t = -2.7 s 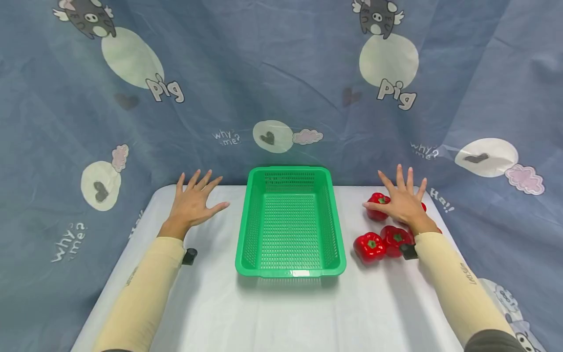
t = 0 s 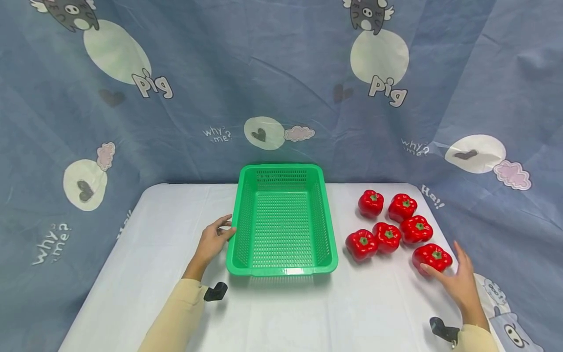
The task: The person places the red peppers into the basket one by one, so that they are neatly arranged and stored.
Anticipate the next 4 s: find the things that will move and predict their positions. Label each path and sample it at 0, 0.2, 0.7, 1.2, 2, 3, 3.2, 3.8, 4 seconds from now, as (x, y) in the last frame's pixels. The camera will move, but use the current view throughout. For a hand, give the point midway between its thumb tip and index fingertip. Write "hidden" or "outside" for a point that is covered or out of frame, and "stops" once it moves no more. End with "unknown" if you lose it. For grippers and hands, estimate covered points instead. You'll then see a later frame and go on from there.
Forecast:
red bell pepper: (432, 259) (432, 259) (432, 259) (431, 257) (436, 258) (443, 244) (437, 237) (414, 219) (405, 211)

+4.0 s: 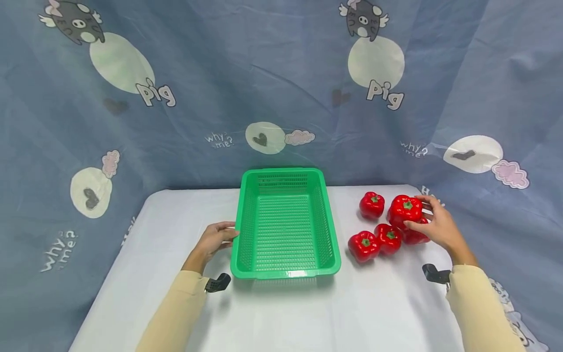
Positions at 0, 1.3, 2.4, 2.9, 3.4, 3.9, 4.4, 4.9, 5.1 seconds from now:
red bell pepper: (406, 211) (365, 191) (328, 178) (312, 179) (298, 181) (286, 183) (275, 188) (269, 192) (267, 193)
right hand: (400, 209) (361, 186) (325, 174) (308, 176) (294, 177) (281, 179) (271, 186) (264, 189) (261, 189)

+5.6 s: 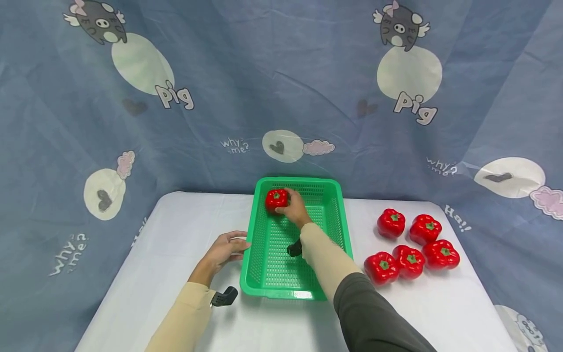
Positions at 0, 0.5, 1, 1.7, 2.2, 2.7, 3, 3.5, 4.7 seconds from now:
right hand: (272, 198) (273, 198) (284, 196) (311, 197) (333, 200) (357, 205) (376, 209) (400, 216) (433, 240)

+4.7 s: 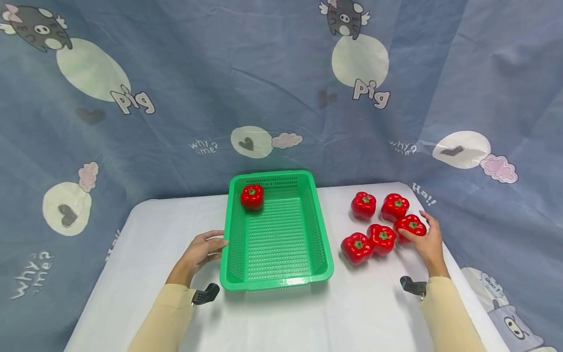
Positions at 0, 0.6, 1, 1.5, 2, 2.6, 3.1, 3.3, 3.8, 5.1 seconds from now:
red bell pepper: (411, 228) (410, 228) (412, 229) (419, 226) (421, 220) (410, 213) (393, 206) (385, 204) (365, 199) (323, 191)
right hand: (402, 219) (403, 226) (404, 226) (414, 222) (417, 215) (405, 207) (389, 201) (382, 198) (360, 194) (319, 186)

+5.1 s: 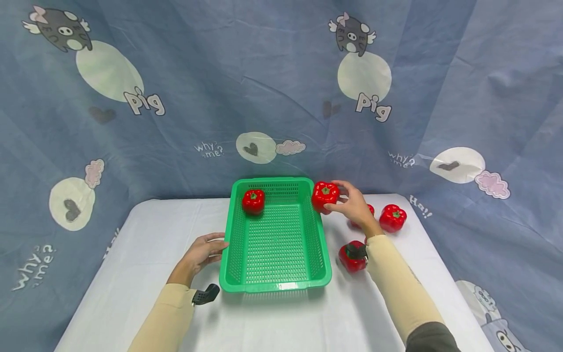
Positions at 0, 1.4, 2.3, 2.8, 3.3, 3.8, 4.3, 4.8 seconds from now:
red bell pepper: (325, 197) (279, 204) (260, 217) (253, 221) stops
right hand: (320, 193) (273, 201) (254, 215) (246, 219) (244, 218) (248, 216) (261, 212) (279, 214)

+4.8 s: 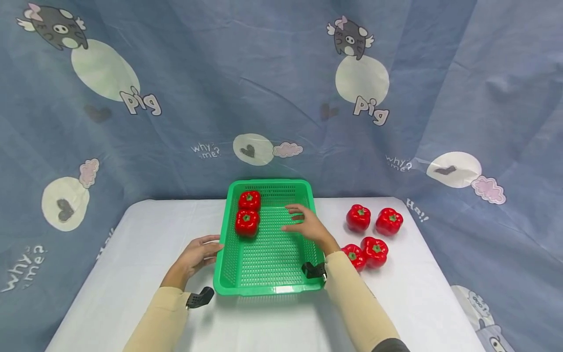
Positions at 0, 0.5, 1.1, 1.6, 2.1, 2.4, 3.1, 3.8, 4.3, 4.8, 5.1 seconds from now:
red bell pepper: (375, 251) (375, 251) (375, 251) (375, 251) (375, 251) (375, 251) (375, 250) (379, 244) (380, 238) (378, 230) (373, 227)
right hand: (275, 217) (297, 214) (321, 222) (348, 228) (361, 239) (362, 244) (363, 246) (369, 240) (372, 234) (370, 225) (366, 221)

